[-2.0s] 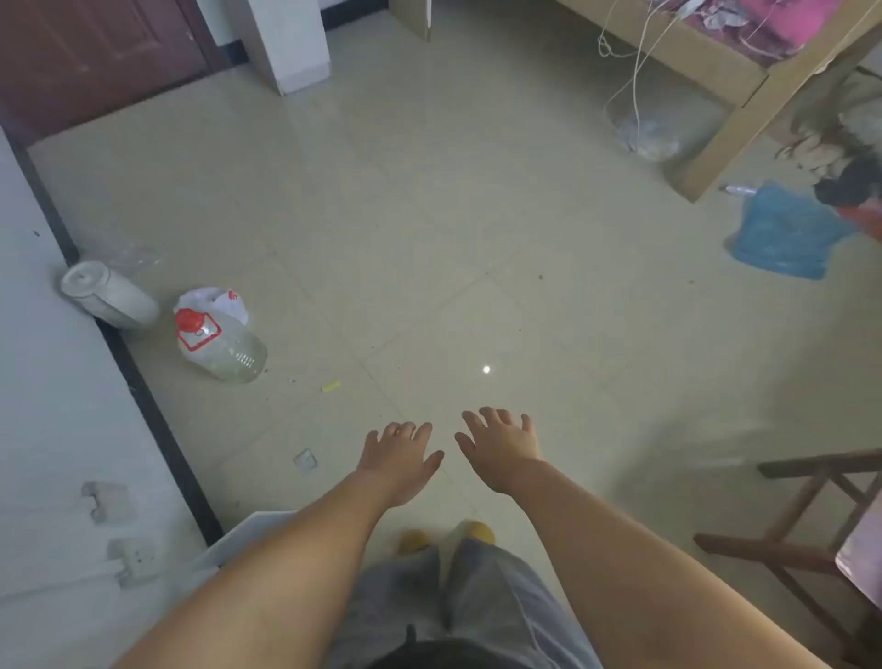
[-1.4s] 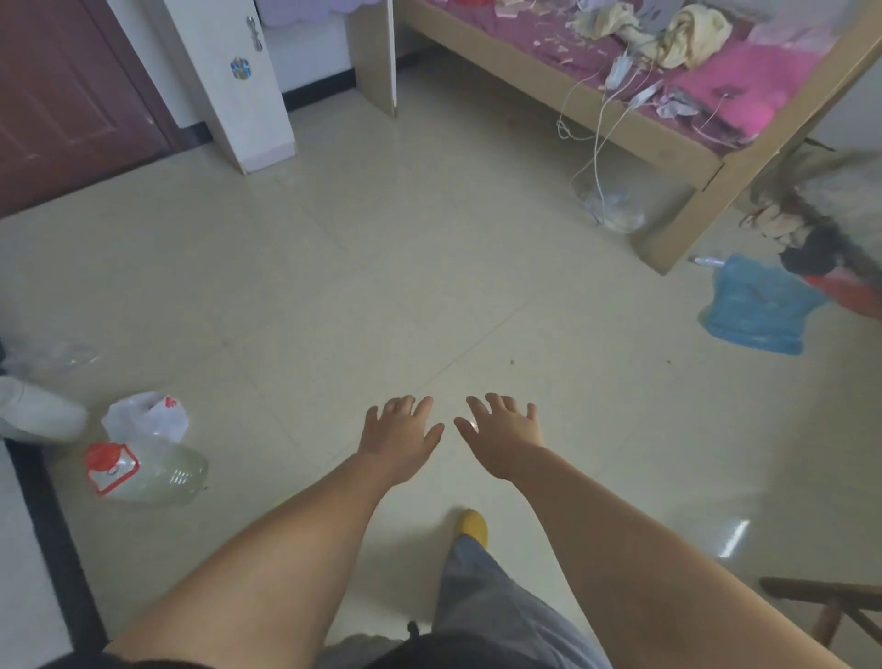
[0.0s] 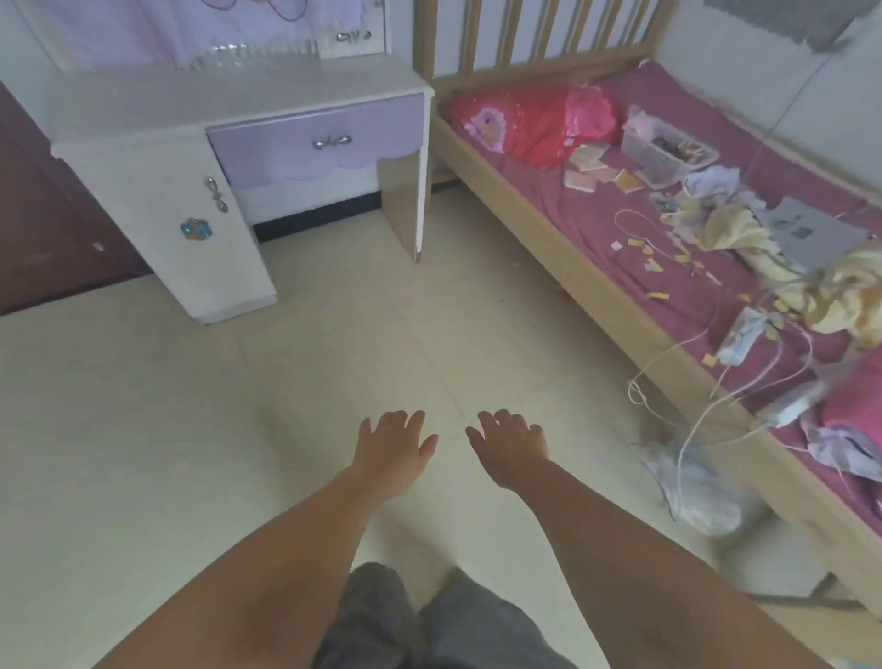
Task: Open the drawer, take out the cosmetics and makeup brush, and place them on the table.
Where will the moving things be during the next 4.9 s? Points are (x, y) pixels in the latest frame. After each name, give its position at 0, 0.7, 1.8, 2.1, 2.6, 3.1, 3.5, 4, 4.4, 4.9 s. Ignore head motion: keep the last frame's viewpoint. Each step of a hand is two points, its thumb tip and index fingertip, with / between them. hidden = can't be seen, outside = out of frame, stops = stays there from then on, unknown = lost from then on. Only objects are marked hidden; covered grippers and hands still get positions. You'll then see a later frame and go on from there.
purple-front drawer: (320, 142) (320, 142) (333, 151) (334, 150) (340, 157) (341, 166) (346, 141) stops
pale pink tube with black ends: hidden hidden hidden hidden (394, 155) (394, 155) (394, 155) (398, 156) (392, 116) (374, 85)
pale pink tube with black ends: hidden hidden hidden hidden (401, 152) (401, 152) (401, 152) (404, 153) (400, 113) (381, 81)
left hand: (430, 433)/(418, 408) (364, 200)/(354, 200) (325, 152)/(329, 155) (332, 158)/(335, 159) unknown
right hand: (473, 428)/(482, 416) (399, 192)/(405, 197) (349, 144)/(345, 152) (355, 152)/(350, 154) (365, 175)/(361, 170) (367, 180)/(368, 185) (405, 127)/(401, 135) (402, 145)/(400, 148) (396, 105)/(394, 108) (376, 69)/(375, 74)

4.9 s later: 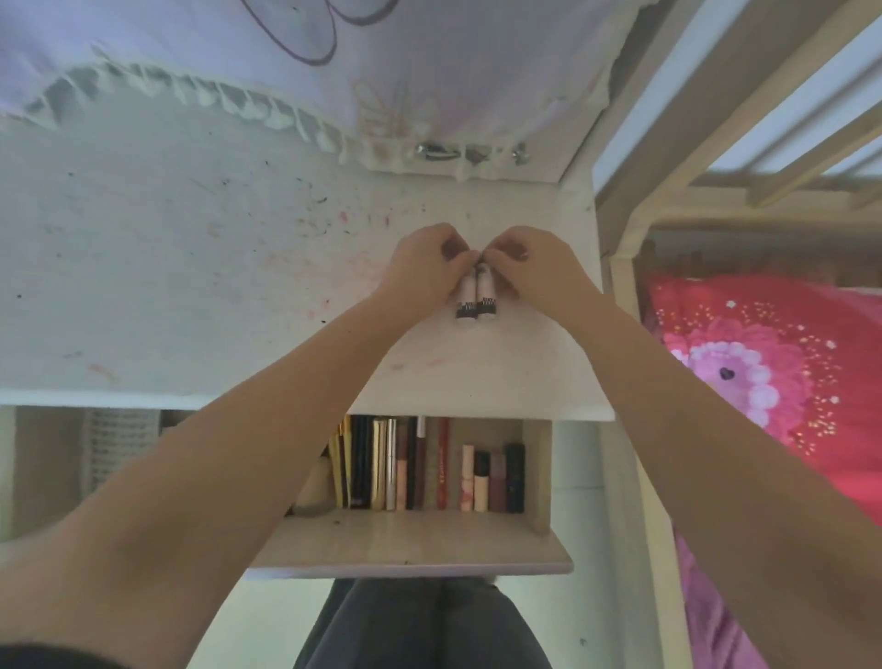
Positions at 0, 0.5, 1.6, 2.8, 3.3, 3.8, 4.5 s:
pale pink tube with black ends: (466, 294) (442, 307) stops
pale pink tube with black ends: (487, 292) (463, 306) stops
red makeup pencil: (442, 463) (442, 463) (419, 320) (424, 301) stops
slim light pink tube: (467, 477) (467, 477) (517, 328) (483, 299) stops
maroon pencil with silver cap: (419, 462) (419, 462) (419, 462) (420, 461) (419, 430) (424, 288) (399, 284)
beige concealer with black cap: (481, 483) (481, 483) (481, 483) (470, 482) (493, 444) (501, 281) (492, 284)
left hand: (470, 251)/(464, 257) (427, 440)/(440, 437) (422, 262)/(424, 246) (413, 442)/(413, 395) (424, 400)/(423, 358) (427, 218)/(413, 204) (409, 442)/(408, 408)
right hand: (490, 251)/(487, 254) (487, 436)/(473, 442) (523, 275)/(525, 272) (480, 473)/(471, 448) (494, 406)/(493, 397) (507, 243)/(504, 241) (498, 480)/(489, 443)

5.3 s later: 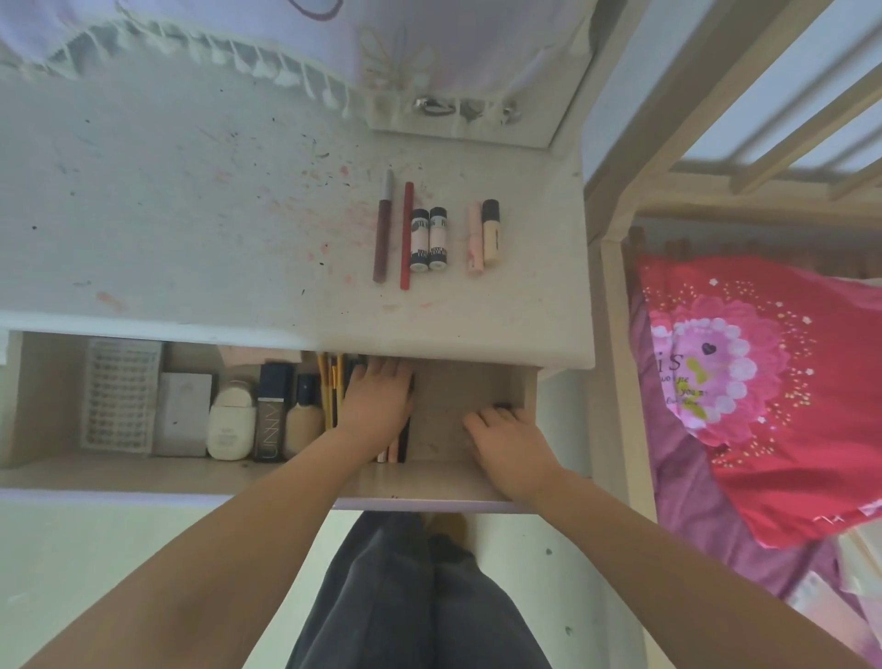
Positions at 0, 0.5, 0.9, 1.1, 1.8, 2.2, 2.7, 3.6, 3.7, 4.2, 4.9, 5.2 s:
black eyeliner pen: (405, 430) (351, 248) (388, 247) (385, 233) stops
dusty pink lip gloss: (487, 430) (533, 250) (503, 243) stops
black rectangular lipstick: (503, 420) (503, 420) (503, 420) (503, 420) (480, 437) (537, 297) (525, 235) stops
slim peach tube with rose cap: (393, 450) (393, 450) (393, 450) (393, 450) (398, 435) (418, 431) (358, 244) (384, 234) stops
gold mascara tube: (367, 410) (367, 410) (367, 410) (367, 410) (367, 410) (367, 410) (367, 410) (367, 410) (367, 410) (360, 443) (321, 217) (349, 219)
slim silver makeup pen: (379, 408) (379, 408) (379, 408) (379, 408) (379, 408) (379, 408) (379, 408) (379, 408) (379, 408) (382, 431) (359, 230) (373, 229)
left hand: (408, 383)/(408, 361) (352, 193)/(348, 182) (389, 179)/(384, 175) (352, 229)/(360, 222) (394, 406)/(386, 388) (420, 403)/(428, 389) (358, 186)/(367, 182) (354, 395)/(363, 354) (350, 401)/(360, 363) (373, 387)/(373, 357) (343, 171)/(338, 168) (346, 179)/(346, 173)
right hand: (478, 441)/(466, 420) (542, 214)/(531, 212) (525, 205)/(514, 190) (532, 283)/(514, 282) (511, 480)/(493, 450) (553, 258)/(550, 254) (527, 194)/(520, 198) (386, 395)/(380, 367) (381, 397)/(375, 374) (400, 395)/(406, 388) (355, 160)/(371, 163) (378, 159)/(387, 153)

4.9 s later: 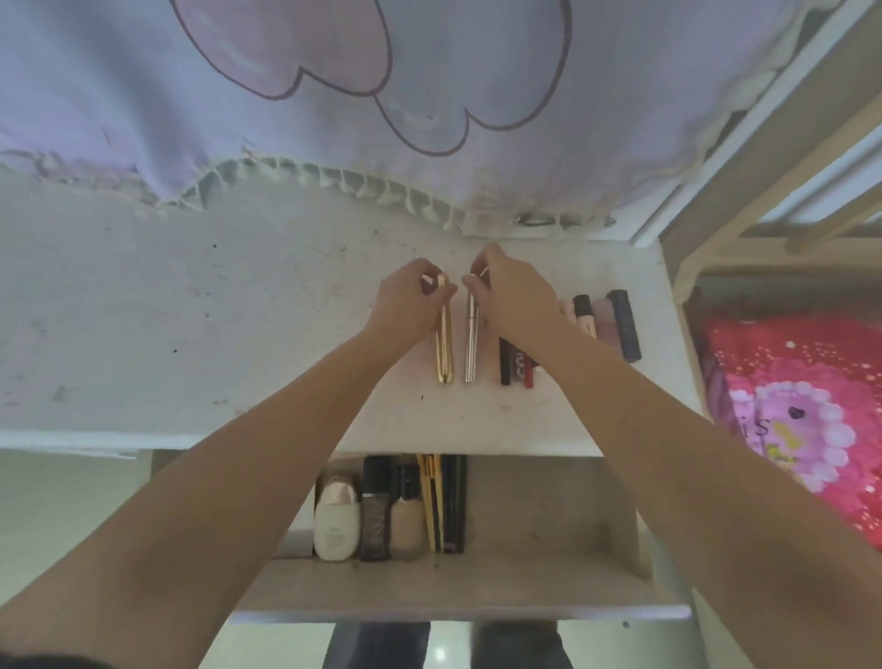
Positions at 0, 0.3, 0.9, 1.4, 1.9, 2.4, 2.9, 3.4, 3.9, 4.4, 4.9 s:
gold mascara tube: (444, 331) (469, 330) (474, 321) stops
thin black makeup pencil: hidden hidden hidden (478, 484) (389, 333) (449, 329) stops
long black makeup brush: (460, 503) (460, 503) (461, 486) (525, 490) (415, 328) (463, 320) stops
short black makeup pencil: hidden hidden hidden hidden hidden hidden (455, 491) (501, 488) (457, 331) (459, 311) (461, 323)
large yellow makeup brush: (440, 499) (440, 499) (440, 499) (440, 499) (440, 499) (440, 499) (441, 512) (458, 471) (372, 359) (432, 331) (435, 323)
small black brush with gold ferrule: hidden hidden hidden hidden hidden hidden hidden hidden (422, 508) (422, 508) (442, 520)
left hand: (451, 281)/(442, 275) (454, 287)/(448, 278) (444, 483)/(447, 473) (475, 509)/(469, 502) (380, 312)/(371, 329) (420, 359)/(411, 384) (440, 451)/(433, 465) (447, 480)/(447, 478) (366, 365)/(358, 377) (412, 347)/(396, 366) (420, 457)/(419, 462)
right hand: (465, 271)/(476, 271) (491, 272)/(493, 263) (460, 491)/(472, 496) (570, 527)/(558, 520) (402, 345)/(409, 309) (446, 420)/(443, 422) (452, 468)/(454, 466) (496, 496)/(503, 498) (428, 328)/(440, 297) (442, 340)/(446, 332) (439, 475)/(441, 471)

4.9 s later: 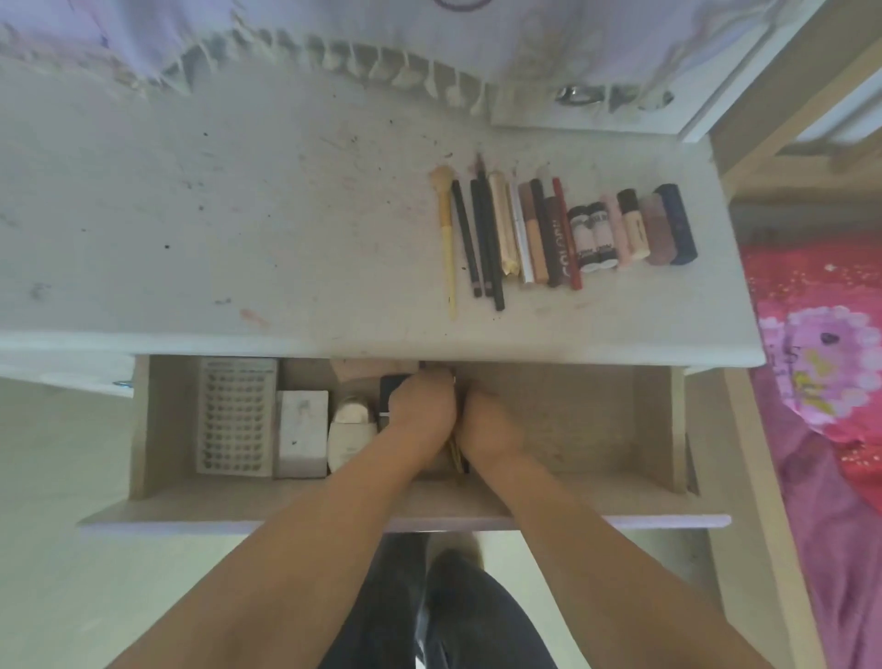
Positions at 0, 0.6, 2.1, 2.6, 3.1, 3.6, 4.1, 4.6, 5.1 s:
thin yellow makeup brush: (452, 444) (456, 450) (400, 237) stops
small black brush with gold ferrule: (463, 441) (542, 413) (406, 234) stops
yellow brush with dark bristles: (439, 401) (439, 401) (439, 401) (504, 416) (489, 348) (422, 193) (416, 220) stops
beige foundation bottle with black cap: (427, 426) (427, 426) (427, 426) (449, 427) (372, 369) (386, 68) (432, 87) stops
white oval bottle: (350, 433) (350, 433) (350, 433) (350, 433) (350, 433) (350, 433) (350, 433) (364, 442) (327, 435)
dark square foundation bottle: (390, 396) (390, 396) (390, 396) (390, 396) (390, 396) (390, 396) (390, 396) (398, 422) (401, 433)
left hand: (439, 378)/(437, 386) (440, 397)/(447, 393) (417, 422)/(421, 421) (441, 426)/(434, 404) (397, 382)/(386, 347) (407, 87)/(399, 61) (360, 139)/(359, 114) (362, 429)/(352, 392) (336, 439)/(334, 410)
right hand: (459, 397)/(460, 395) (538, 421)/(550, 424) (452, 394)/(455, 396) (507, 403)/(513, 396) (483, 343)/(485, 336) (433, 214)/(443, 166) (420, 210)/(418, 210) (382, 411)/(417, 411) (377, 445)/(402, 415)

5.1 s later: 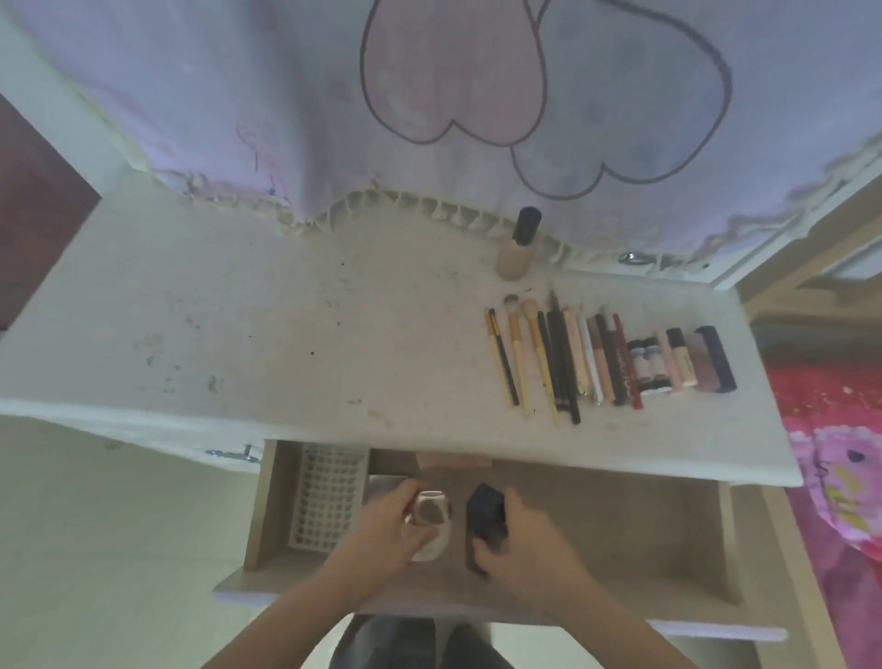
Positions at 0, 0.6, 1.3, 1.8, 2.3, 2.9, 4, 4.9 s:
white oval bottle: (429, 523) (464, 215) stops
dark square foundation bottle: (485, 524) (486, 240) (487, 229) stops
silver rectangular compact: (382, 488) (382, 488) (382, 488) (388, 516) (418, 400) (454, 348) stops
wide peach cosmetic tube: (452, 461) (452, 461) (452, 461) (463, 507) (520, 306) (467, 262) stops
white false eyelash tray: (328, 498) (328, 498) (328, 498) (328, 498) (328, 498) (328, 498) (341, 497) (370, 259)
left hand: (438, 527)/(438, 501) (474, 218)/(470, 207) (403, 499)/(403, 495) (393, 524)/(388, 505) (393, 375)/(395, 366) (422, 335)/(404, 325) (332, 516)/(315, 465) (331, 256)/(328, 244)
right hand: (473, 536)/(489, 508) (477, 245)/(494, 240) (450, 512)/(439, 470) (467, 516)/(457, 493) (511, 302)/(512, 282) (464, 260)/(470, 257) (364, 499)/(358, 499) (401, 285)/(413, 255)

